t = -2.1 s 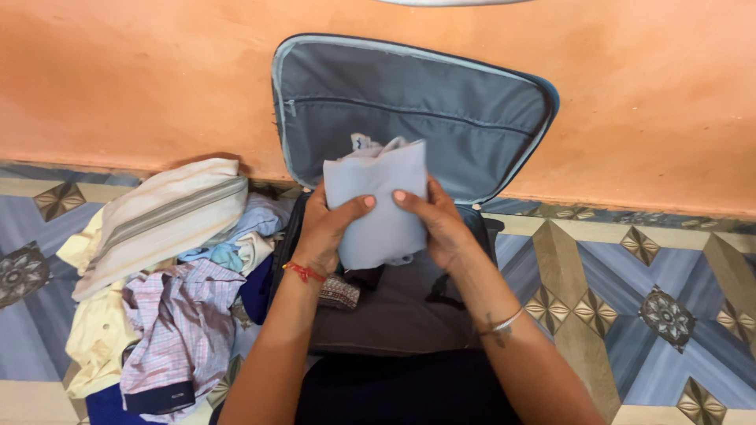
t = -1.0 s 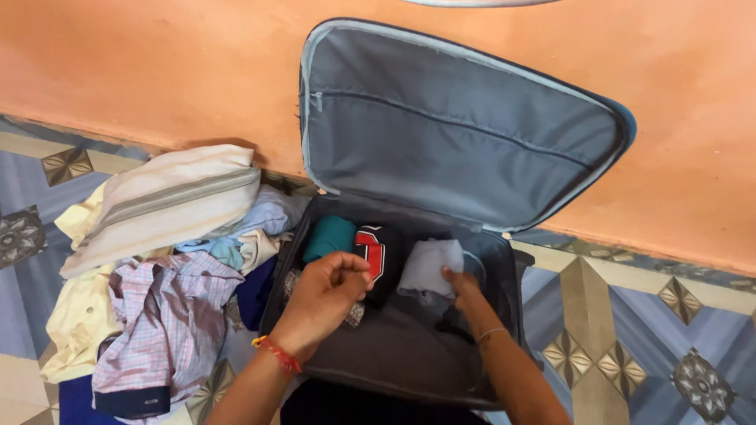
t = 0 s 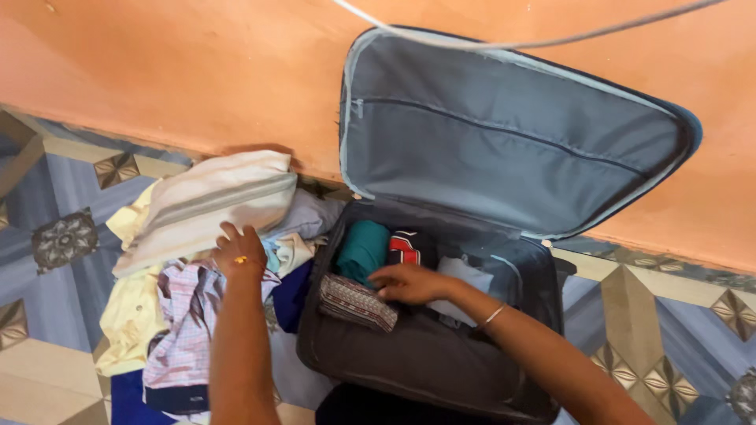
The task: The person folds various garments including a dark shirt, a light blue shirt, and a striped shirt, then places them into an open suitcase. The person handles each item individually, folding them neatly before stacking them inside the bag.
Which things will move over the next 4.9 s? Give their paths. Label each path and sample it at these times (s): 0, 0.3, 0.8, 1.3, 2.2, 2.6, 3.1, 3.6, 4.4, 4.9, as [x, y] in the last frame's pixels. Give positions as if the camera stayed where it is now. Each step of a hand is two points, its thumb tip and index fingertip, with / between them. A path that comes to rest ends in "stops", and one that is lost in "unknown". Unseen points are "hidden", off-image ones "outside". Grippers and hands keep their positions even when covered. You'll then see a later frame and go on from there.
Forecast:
cream and gray striped garment: [208, 208] [208, 208] [203, 213] [363, 208] [460, 280] [448, 291] [422, 315] [442, 328] [489, 305] [491, 316]
left hand: [253, 242]/[245, 229] [260, 257]/[252, 236] [259, 212]/[254, 209] [432, 315]/[413, 305] [448, 234]/[406, 202] [396, 227]/[372, 233] [398, 217]/[405, 225] [442, 242]/[442, 234] [456, 306]/[410, 225] [406, 298]/[454, 257]
right hand: [383, 295]/[370, 278] [310, 289]/[304, 270] [343, 235]/[333, 238] [402, 207]/[372, 206] [473, 260]/[468, 219] [497, 257]/[497, 237] [452, 270]/[451, 234] [481, 275]/[469, 248] [599, 242]/[578, 224] [618, 241]/[604, 224]

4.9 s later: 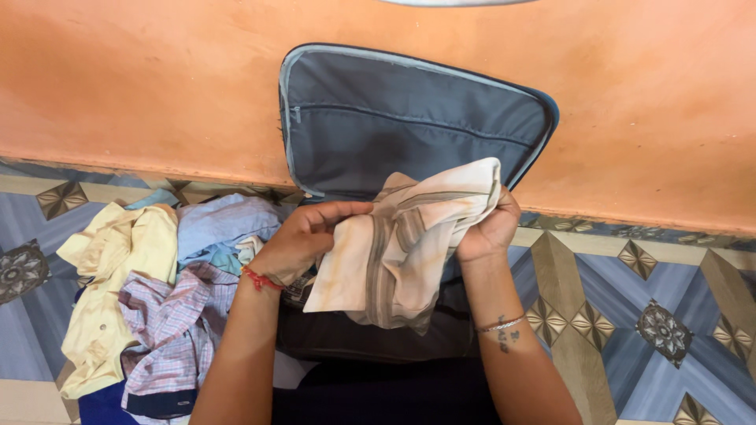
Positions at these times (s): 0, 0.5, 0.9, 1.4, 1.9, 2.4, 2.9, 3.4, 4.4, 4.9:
cream and gray striped garment: [399, 246] [377, 249] [378, 279] [387, 274] [388, 278] [382, 276] [373, 275] [364, 282] [387, 267] [370, 270]
left hand: [337, 246]/[371, 210] [320, 212]/[329, 169] [373, 219]/[378, 182] [370, 205]/[367, 208] [385, 215]/[379, 202] [371, 207]/[358, 201] [354, 197]/[343, 204] [341, 190]/[342, 191] [374, 208]/[357, 198] [367, 207]/[370, 192]
right hand: [492, 184]/[480, 172] [434, 187]/[433, 165] [388, 233]/[370, 201] [408, 230]/[386, 192] [394, 205]/[391, 213] [390, 220]/[387, 196] [385, 219]/[379, 192] [365, 265]/[357, 197] [400, 194]/[418, 192] [378, 212]/[382, 191]

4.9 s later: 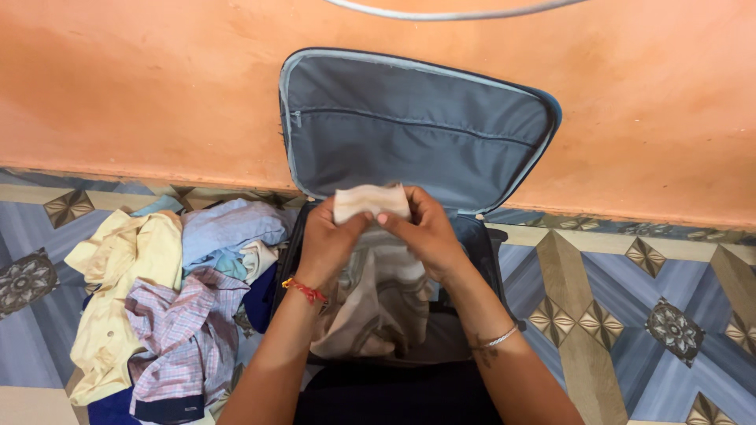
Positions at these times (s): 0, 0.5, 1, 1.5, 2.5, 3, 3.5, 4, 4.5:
cream and gray striped garment: [373, 274] [376, 275] [386, 267] [399, 286] [397, 258] [392, 277] [374, 265] [336, 193] [411, 190]
left hand: [370, 211]/[372, 195] [366, 229]/[376, 211] [374, 208]/[368, 208] [376, 223]/[396, 218] [388, 224]/[391, 196] [398, 240]/[403, 199] [367, 196]/[367, 188] [288, 176]/[305, 143] [301, 184]/[337, 146]
right hand: [381, 216]/[384, 194] [387, 223]/[365, 212] [398, 207]/[390, 190] [462, 245]/[453, 224] [409, 185]/[393, 181] [389, 201]/[391, 173] [374, 242]/[383, 172] [312, 299]/[337, 236] [420, 200]/[458, 179]

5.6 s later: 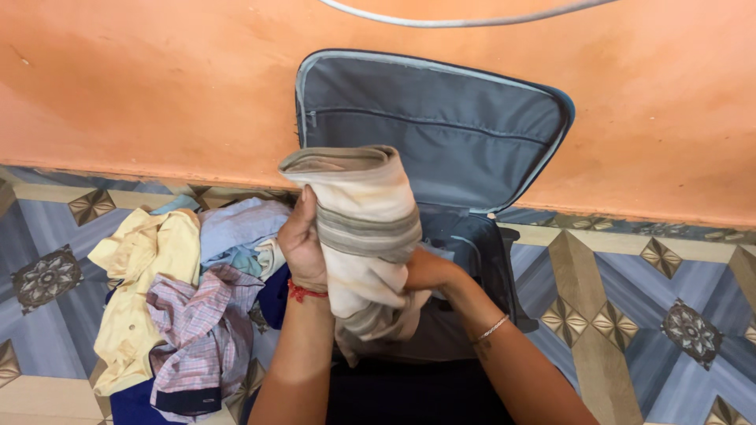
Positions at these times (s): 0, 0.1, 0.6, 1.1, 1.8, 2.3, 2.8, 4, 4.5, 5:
cream and gray striped garment: [366, 242] [361, 245] [309, 249] [358, 183] [349, 239] [358, 237] [386, 247] [370, 260] [412, 225] [415, 235]
left hand: [303, 189]/[335, 168] [296, 188]/[328, 164] [209, 188]/[231, 161] [185, 185]/[209, 150] [306, 176]/[312, 158] [300, 176]/[312, 158] [346, 189]/[369, 177] [288, 173]/[316, 170] [365, 202]/[379, 202] [393, 216]/[391, 185]
right hand: [382, 290]/[363, 263] [391, 318]/[365, 295] [371, 338]/[364, 322] [489, 186]/[491, 172] [385, 271]/[387, 242] [415, 239]/[406, 230] [393, 218]/[393, 200] [410, 225]/[386, 221] [488, 176]/[446, 161] [497, 183]/[442, 167]

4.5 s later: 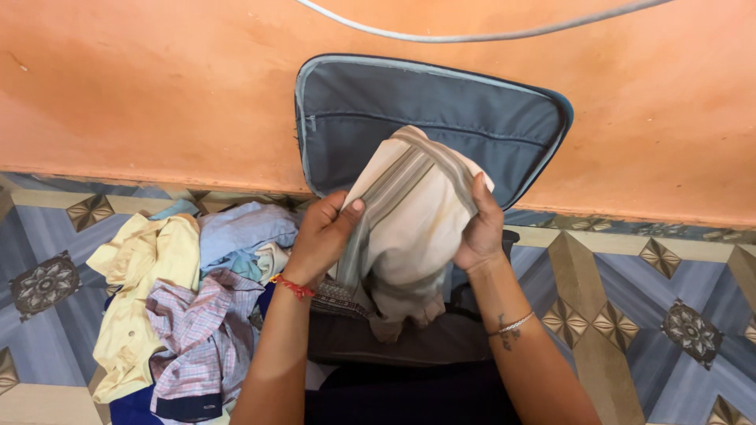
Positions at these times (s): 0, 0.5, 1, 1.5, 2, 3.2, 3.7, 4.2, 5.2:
cream and gray striped garment: [408, 224] [411, 233] [375, 241] [341, 203] [358, 256] [370, 245] [389, 246] [400, 228] [384, 279]
left hand: [361, 202]/[375, 201] [389, 215]/[387, 184] [346, 189]/[348, 199] [271, 175]/[292, 150] [254, 167]/[286, 149] [326, 182]/[355, 176] [333, 175]/[346, 194] [352, 195]/[357, 192] [385, 231]/[361, 198]
right hand: [483, 175]/[441, 160] [492, 181]/[437, 166] [435, 184]/[425, 181] [375, 230]/[371, 223] [433, 190]/[385, 194] [374, 266]/[370, 223] [440, 184]/[429, 179] [464, 174]/[449, 168] [418, 198]/[404, 209]

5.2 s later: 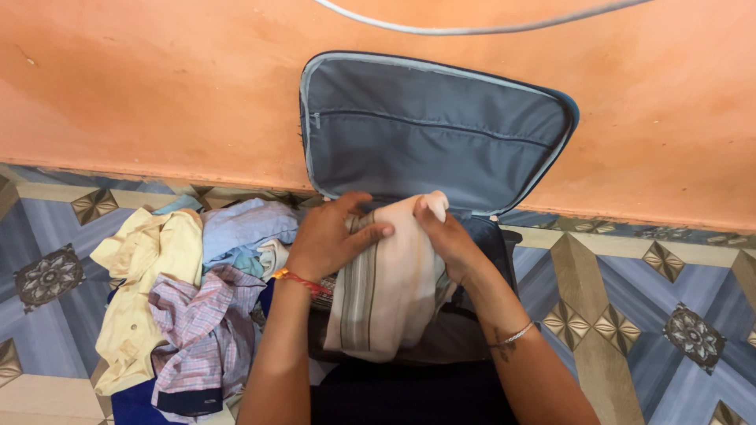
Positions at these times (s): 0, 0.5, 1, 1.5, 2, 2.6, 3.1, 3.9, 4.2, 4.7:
cream and gray striped garment: [387, 281] [381, 299] [367, 281] [347, 283] [360, 281] [393, 214] [394, 194] [366, 187] [365, 175] [398, 199]
left hand: [389, 234]/[365, 200] [419, 274]/[402, 214] [391, 235]/[377, 200] [355, 230]/[356, 202] [330, 192]/[324, 188] [375, 204]/[359, 187] [411, 257]/[365, 162] [346, 208]/[339, 162] [361, 205]/[353, 164] [442, 254]/[428, 200]
right hand: [422, 201]/[408, 211] [400, 212]/[389, 234] [375, 244]/[414, 185] [391, 304]/[363, 254] [400, 265]/[383, 255] [450, 188]/[426, 183] [458, 195]/[419, 175] [398, 225]/[376, 219] [419, 243]/[379, 213] [452, 194]/[447, 182]

